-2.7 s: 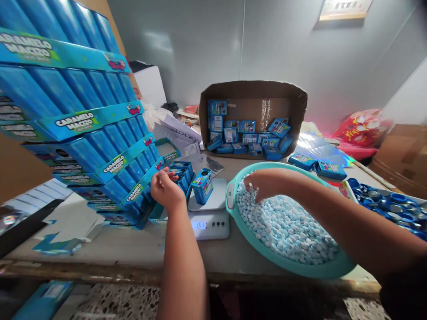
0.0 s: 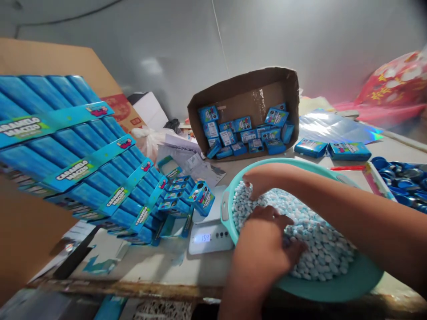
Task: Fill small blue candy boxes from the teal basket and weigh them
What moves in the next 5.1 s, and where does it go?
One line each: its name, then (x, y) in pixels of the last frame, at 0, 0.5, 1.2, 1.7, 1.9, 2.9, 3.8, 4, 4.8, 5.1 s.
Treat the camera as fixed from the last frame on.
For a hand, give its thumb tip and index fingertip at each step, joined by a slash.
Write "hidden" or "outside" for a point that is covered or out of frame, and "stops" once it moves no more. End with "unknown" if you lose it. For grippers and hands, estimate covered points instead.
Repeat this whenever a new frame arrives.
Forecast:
left hand: (309, 247)/(298, 223) (300, 242)/(301, 237) (290, 234)/(292, 231) (205, 180)/(203, 181) (199, 177)/(197, 178) (196, 180)/(195, 190) (295, 244)/(288, 247) (291, 240)/(294, 239) (292, 243)/(297, 232) (293, 245)/(299, 232)
right hand: (255, 199)/(250, 190) (257, 200)/(251, 192) (258, 200)/(253, 196) (259, 200)/(252, 197) (258, 200)/(252, 196) (246, 201)/(242, 201) (259, 191)/(262, 194) (259, 191)/(259, 195) (256, 200)/(249, 195) (255, 204)/(250, 198)

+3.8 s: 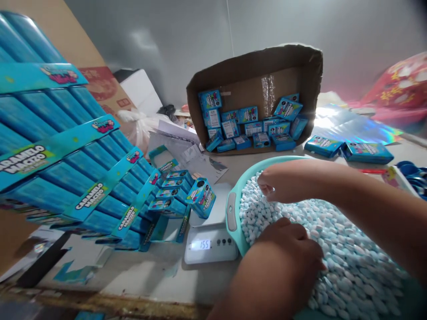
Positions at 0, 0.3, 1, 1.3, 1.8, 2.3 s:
small blue candy box: (202, 197) (202, 197) (202, 197) (202, 197) (204, 196) (169, 214)
left hand: (325, 268)/(312, 269) (319, 262)/(321, 259) (324, 269)/(329, 253) (326, 271)/(330, 253) (213, 187)/(198, 176) (159, 222)/(174, 206)
right hand: (274, 195)/(276, 199) (273, 196)/(273, 200) (268, 206)/(259, 198) (267, 211)/(260, 202) (265, 214)/(259, 203) (267, 216)/(259, 203)

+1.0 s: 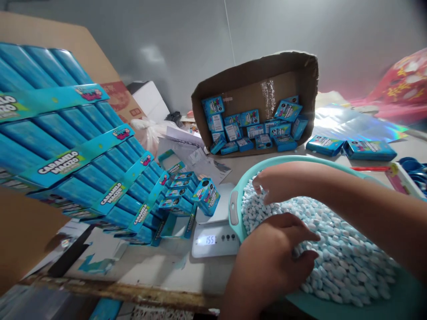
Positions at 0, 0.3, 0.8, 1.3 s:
small blue candy box: (207, 196) (207, 196) (209, 195) (178, 211)
left hand: (318, 257)/(323, 243) (320, 258)/(325, 243) (217, 185)/(203, 176) (169, 217)/(183, 204)
right hand: (269, 202)/(260, 195) (268, 207)/(261, 199) (265, 210)/(260, 200) (267, 211)/(261, 200)

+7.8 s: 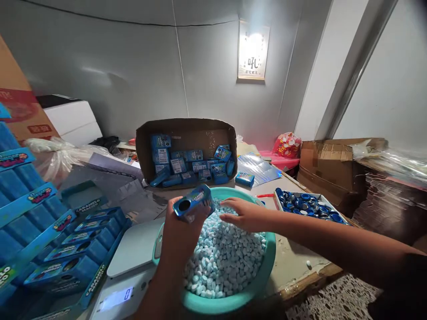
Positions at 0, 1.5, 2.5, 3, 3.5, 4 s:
small blue candy box: (193, 203) hidden (197, 213) stops
handful of blue and white candies: hidden (218, 215) (196, 193) (198, 193) stops
right hand: (219, 217)/(217, 209) (211, 225)/(207, 218) (189, 174)/(195, 174) (190, 175)/(197, 175) (192, 176)/(198, 176) (196, 177)/(200, 177)

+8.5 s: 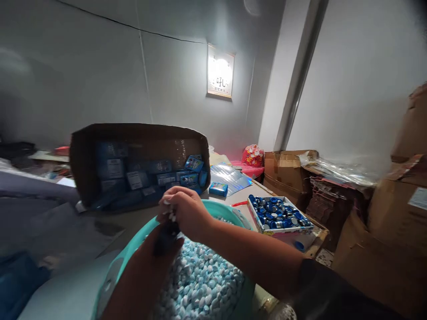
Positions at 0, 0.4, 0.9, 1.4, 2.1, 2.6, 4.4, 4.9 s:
handful of blue and white candies: (171, 212) (169, 212) (169, 213) (168, 208) (168, 220) hidden hidden hidden
right hand: (164, 201)/(165, 201) (167, 199)/(165, 205) (166, 199)/(166, 205) (166, 201)/(166, 208) (169, 200)/(163, 212) (168, 198)/(159, 212) (188, 203)/(180, 199) unknown

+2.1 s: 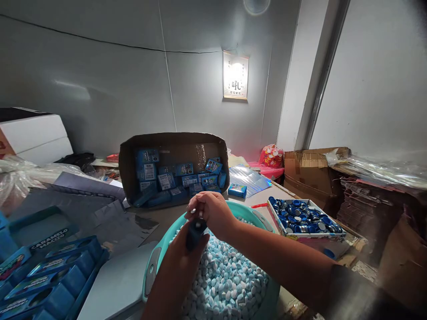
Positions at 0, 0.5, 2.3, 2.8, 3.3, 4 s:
small blue candy box: (195, 233) (196, 233) hidden hidden (189, 227) (196, 228)
right hand: (197, 199)/(193, 208) (197, 196)/(190, 208) (212, 202)/(204, 198) unknown

